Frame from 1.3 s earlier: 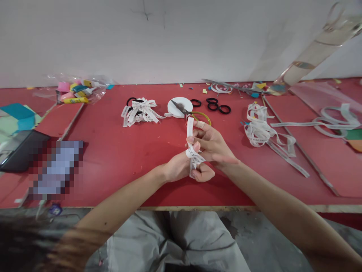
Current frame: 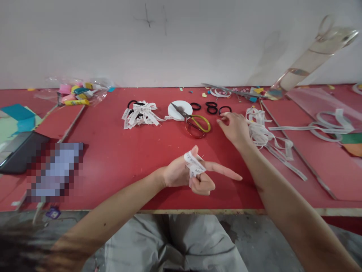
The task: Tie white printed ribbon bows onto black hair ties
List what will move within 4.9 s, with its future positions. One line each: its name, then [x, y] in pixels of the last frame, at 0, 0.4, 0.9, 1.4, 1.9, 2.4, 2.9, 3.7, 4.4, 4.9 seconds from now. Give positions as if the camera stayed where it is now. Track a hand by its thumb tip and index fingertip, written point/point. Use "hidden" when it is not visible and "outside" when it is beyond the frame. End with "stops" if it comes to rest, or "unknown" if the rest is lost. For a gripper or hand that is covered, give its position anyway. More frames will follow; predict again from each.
white printed ribbon: [193, 164] [200, 180] [209, 203] [192, 176] [178, 156] [180, 154] [199, 175] [202, 171] [189, 164] [189, 162]
black hair tie: [225, 111] [221, 117] [192, 144] [186, 162] [186, 152] [185, 142] [193, 140] [203, 139] [192, 139] [193, 142]
right hand: [220, 120]/[220, 117] [219, 120]/[220, 115] [200, 145]/[200, 146] [196, 168]/[193, 167] [191, 160]/[191, 160] [189, 148]/[190, 147] [201, 138]/[202, 141] [212, 137]/[209, 137] [202, 143]/[199, 140] [193, 142]/[193, 138]

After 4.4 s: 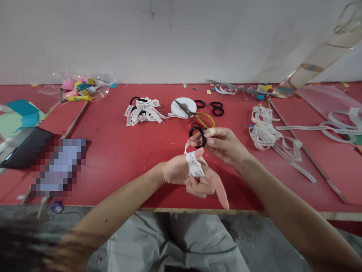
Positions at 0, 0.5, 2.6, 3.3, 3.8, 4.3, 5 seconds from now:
white printed ribbon: [193, 162] [193, 161] [193, 150] [187, 144] [184, 141] [183, 137] [195, 139]
black hair tie: [197, 137] [198, 140] [201, 136] [175, 136] [172, 131] [174, 127] hidden
left hand: [215, 146]/[223, 213] [206, 143]/[218, 209] [190, 129]/[196, 166] [182, 124]/[193, 161] [178, 120]/[210, 131] [182, 120]/[208, 131] unknown
right hand: [207, 141]/[204, 138] [198, 141]/[197, 136] [209, 150]/[215, 140] [199, 140]/[198, 137] [195, 154]/[187, 155] [202, 147]/[202, 145] [214, 124]/[218, 119]

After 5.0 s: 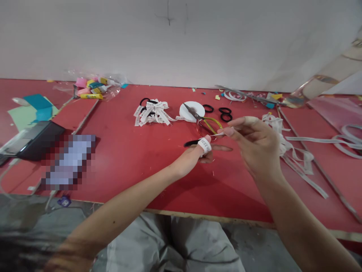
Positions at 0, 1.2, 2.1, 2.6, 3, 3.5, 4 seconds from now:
white printed ribbon: [205, 144] [199, 145] [198, 144] [197, 144] [201, 145] stops
black hair tie: hidden [188, 139] [186, 135] [189, 133] [195, 129] stops
right hand: [225, 130]/[230, 126] [212, 148]/[213, 144] [211, 147]/[213, 145] [208, 148]/[210, 145] [209, 147]/[212, 145] [212, 147]/[214, 144] [209, 151]/[212, 148]

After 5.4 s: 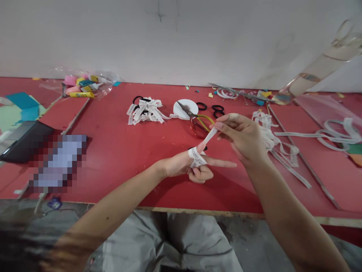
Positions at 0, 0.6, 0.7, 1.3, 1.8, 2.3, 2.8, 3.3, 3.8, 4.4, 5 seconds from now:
white printed ribbon: [198, 154] [194, 143] [190, 141] [187, 141] [188, 140] [188, 140] [190, 141] [191, 140] [190, 141] [189, 144] [194, 146]
black hair tie: [205, 148] [197, 133] [193, 130] [188, 126] [188, 124] [188, 124] [188, 124] [187, 126] [187, 127] [187, 128] [196, 128]
left hand: [207, 140]/[235, 167] [195, 128]/[225, 151] [189, 124]/[212, 151] [187, 121]/[211, 131] [192, 123]/[211, 130] [191, 123]/[210, 129] [192, 123]/[212, 128] [192, 123]/[212, 127] [195, 125]/[210, 128] [193, 127]/[212, 131] [206, 134]/[214, 130]
right hand: [216, 123]/[218, 121] [221, 127]/[228, 121] [212, 139]/[217, 132] [197, 147]/[192, 143] [197, 146]/[193, 141] [197, 147]/[193, 145] [200, 146]/[193, 144] [201, 144]/[196, 144] [199, 145]/[193, 143] [198, 146]/[199, 148] [200, 143]/[202, 149]

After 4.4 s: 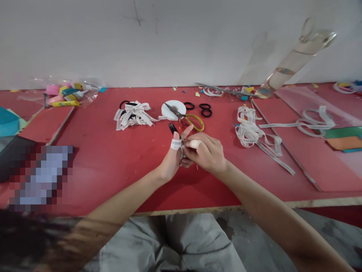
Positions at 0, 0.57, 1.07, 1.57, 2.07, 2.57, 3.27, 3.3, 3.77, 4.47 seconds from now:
black hair tie: [174, 129] [182, 129] [176, 128] [177, 127] [183, 130] [180, 127] [183, 128] stops
left hand: [179, 128]/[199, 129] [191, 134]/[201, 128] [184, 128]/[195, 125] [181, 128]/[193, 124] [183, 128]/[197, 126] [177, 127]/[194, 126] [176, 126]/[195, 143] [177, 126]/[197, 141] [178, 126]/[199, 129] [180, 127]/[198, 130]
right hand: [186, 146]/[187, 147] [188, 142]/[190, 149] [185, 143]/[185, 147] [186, 140]/[188, 146] [187, 148]/[185, 152] [186, 146]/[178, 147] [185, 146]/[179, 149] [185, 146]/[179, 150] [183, 145]/[186, 152] [190, 139]/[191, 150]

